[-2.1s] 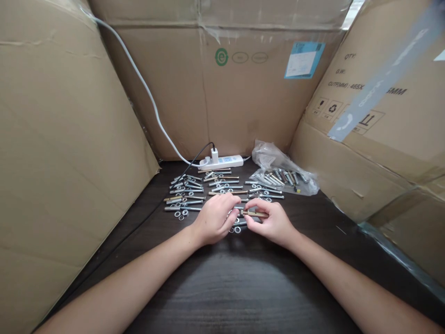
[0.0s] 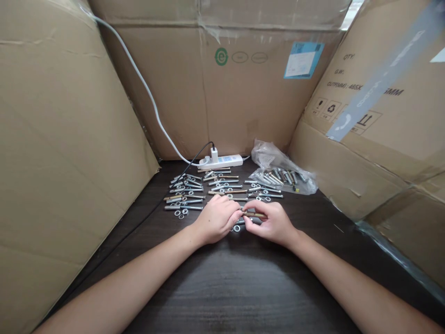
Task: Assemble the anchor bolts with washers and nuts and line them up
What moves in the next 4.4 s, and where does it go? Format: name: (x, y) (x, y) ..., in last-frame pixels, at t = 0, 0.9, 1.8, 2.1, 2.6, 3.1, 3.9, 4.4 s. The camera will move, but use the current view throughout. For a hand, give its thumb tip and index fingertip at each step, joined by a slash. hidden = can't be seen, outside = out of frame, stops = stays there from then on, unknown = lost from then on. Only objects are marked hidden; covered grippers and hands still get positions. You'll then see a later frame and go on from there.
gold anchor bolt: (254, 214) (253, 213) (282, 206) (284, 208) (283, 204) (279, 198) (271, 198) (275, 203)
small hex nut: (242, 212) hidden hidden (266, 212) hidden hidden (264, 211) (264, 211)
gold flat washer: (245, 213) (246, 213) (276, 210) (273, 213) stops
left hand: (241, 213)/(238, 217) (237, 207)/(233, 215) (270, 217)/(264, 212) (270, 216)/(263, 210) (270, 215)/(271, 210) (270, 215)/(271, 215) (263, 203)/(257, 201) (256, 205)/(252, 202)
right hand: (246, 219)/(244, 214) (249, 217)/(244, 212) (279, 210)/(276, 209) (280, 214)/(278, 212) (283, 205)/(288, 209) (278, 198)/(279, 203) (280, 194)/(287, 203) (283, 203)/(281, 206)

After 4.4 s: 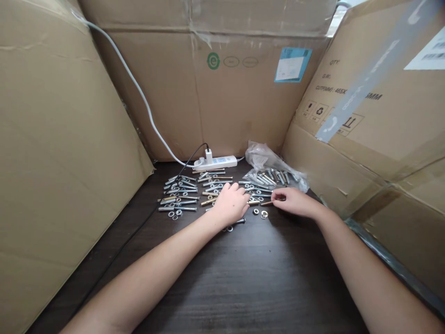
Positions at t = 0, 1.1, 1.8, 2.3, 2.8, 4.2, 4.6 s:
silver anchor bolt: hidden hidden hidden hidden hidden (277, 180) (237, 202)
gold flat washer: (264, 214) (263, 213) (261, 208) (259, 205) (261, 205) (261, 205) hidden
left hand: (249, 205)/(245, 203) (252, 199)/(247, 199) (248, 199)/(247, 200) (248, 200)/(249, 200) (248, 200)/(247, 201) (233, 214)/(236, 210) (225, 203)/(227, 201)
right hand: (274, 203)/(274, 206) (270, 212)/(261, 218) (266, 208)/(254, 209) (263, 205)/(258, 212) (290, 184)/(285, 179) (278, 180)/(280, 182) (248, 203)/(252, 206)

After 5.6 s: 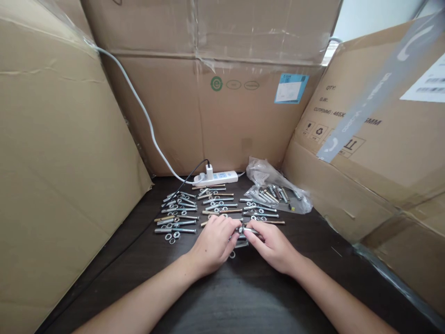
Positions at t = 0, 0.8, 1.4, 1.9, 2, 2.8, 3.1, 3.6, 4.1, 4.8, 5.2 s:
left hand: (237, 235)/(241, 231) (237, 233)/(236, 241) (238, 239)/(244, 233) (238, 238)/(243, 234) (238, 238)/(242, 236) (239, 242)/(245, 239) (241, 242)/(242, 241) (237, 241)/(243, 237) (237, 238)/(244, 238) (236, 239)/(246, 239) (239, 237)/(242, 238)
right hand: (246, 232)/(250, 242) (242, 239)/(249, 245) (243, 239)/(239, 236) (244, 238)/(238, 236) (244, 239)/(239, 236) (248, 243)/(242, 238) (247, 242)/(242, 240) (247, 243)/(243, 240) stops

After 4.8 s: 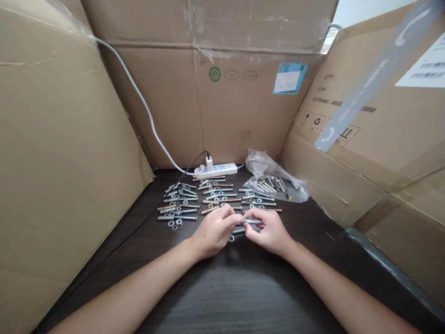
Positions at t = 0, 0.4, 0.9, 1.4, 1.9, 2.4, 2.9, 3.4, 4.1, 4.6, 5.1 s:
left hand: (234, 224)/(243, 224) (236, 222)/(239, 224) (235, 223)/(240, 221) (236, 223)/(237, 230) (235, 224)/(240, 224) (237, 225)/(235, 233) (234, 225)/(242, 222) (237, 225)/(239, 231) stops

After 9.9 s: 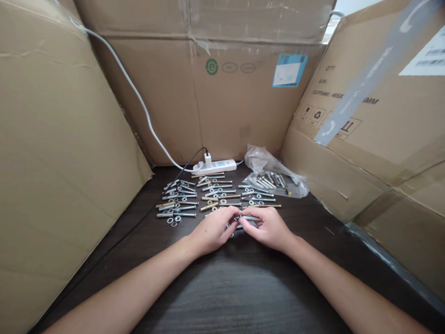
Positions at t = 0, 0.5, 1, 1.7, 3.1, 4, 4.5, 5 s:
silver anchor bolt: (249, 219) (254, 213) (250, 215) (251, 217) (250, 219) (268, 198) (273, 192) (269, 195)
left hand: (237, 224)/(240, 219) (238, 219)/(238, 222) (237, 222)/(239, 224) (238, 221)/(244, 217) (239, 225)/(243, 219) (259, 244)/(256, 246) (274, 229)/(270, 227) (268, 222)/(267, 222)
right hand: (242, 222)/(236, 220) (247, 215)/(243, 215) (242, 217)/(239, 218) (240, 216)/(234, 220) (242, 219)/(240, 227) (267, 200)/(267, 206) (273, 196)/(269, 198) (271, 197)/(266, 199)

